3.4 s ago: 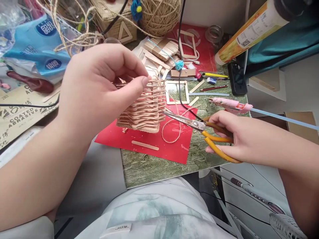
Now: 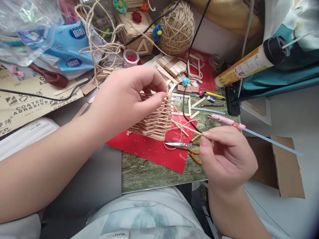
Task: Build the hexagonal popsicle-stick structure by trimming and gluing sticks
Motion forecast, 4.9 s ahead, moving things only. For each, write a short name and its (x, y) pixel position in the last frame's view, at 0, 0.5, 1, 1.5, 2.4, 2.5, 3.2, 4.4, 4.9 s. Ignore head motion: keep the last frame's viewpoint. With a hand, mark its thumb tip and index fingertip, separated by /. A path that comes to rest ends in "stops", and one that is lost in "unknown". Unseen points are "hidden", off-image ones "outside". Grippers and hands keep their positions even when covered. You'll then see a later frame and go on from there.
wooden popsicle stick: (189, 129) (190, 122) (193, 123) (181, 126) (186, 123) (185, 121) (184, 120) (172, 122) (178, 123)
left hand: (159, 95)/(163, 96) (159, 97)/(162, 96) (161, 97)/(161, 92) (142, 89)/(156, 85) (149, 95)/(163, 87) (149, 93)/(161, 86) (150, 93)/(163, 86) (147, 95)/(163, 87) (151, 93)/(161, 84)
right hand: (200, 140)/(203, 138) (198, 128)/(198, 128) (200, 129)/(200, 129) (190, 131)/(191, 129) (188, 137)/(194, 133) (189, 135)/(194, 131) (187, 134)/(191, 130) (175, 134)/(180, 129) (185, 137)/(189, 134)

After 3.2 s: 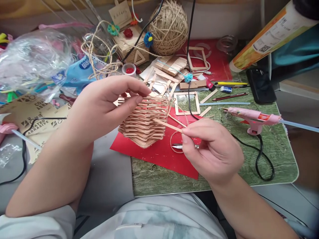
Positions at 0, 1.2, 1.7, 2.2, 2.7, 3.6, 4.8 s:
wooden popsicle stick: (169, 126) (164, 127) (169, 129) (169, 129) (167, 124) (168, 128) (163, 123)
right hand: (184, 137)/(182, 134) (172, 138)/(170, 134) (181, 142)/(179, 140) (177, 143)/(173, 138) (173, 135)/(170, 127) (178, 139)/(175, 137) (168, 125)/(169, 120)

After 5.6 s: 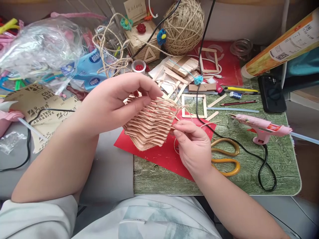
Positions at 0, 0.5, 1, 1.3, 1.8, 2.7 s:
hexagonal popsicle-stick structure: (150, 122) (150, 121) (154, 124) (153, 124) (151, 124) (153, 129)
orange-handled scissors: (218, 156) (218, 156) (218, 156) (218, 156) (218, 156) (211, 155)
wooden popsicle stick: (172, 129) (170, 126) (184, 132) (182, 133) (181, 135) (173, 173)
left hand: (150, 103)/(159, 97) (150, 101)/(159, 94) (153, 106)/(165, 102) (153, 107)/(164, 104) (154, 106)/(164, 103) (152, 110)/(164, 107)
right hand: (174, 132)/(177, 128) (181, 134)/(181, 131) (193, 136)/(195, 135) (191, 138)/(193, 138) (193, 141)/(196, 140) (229, 167)/(224, 150)

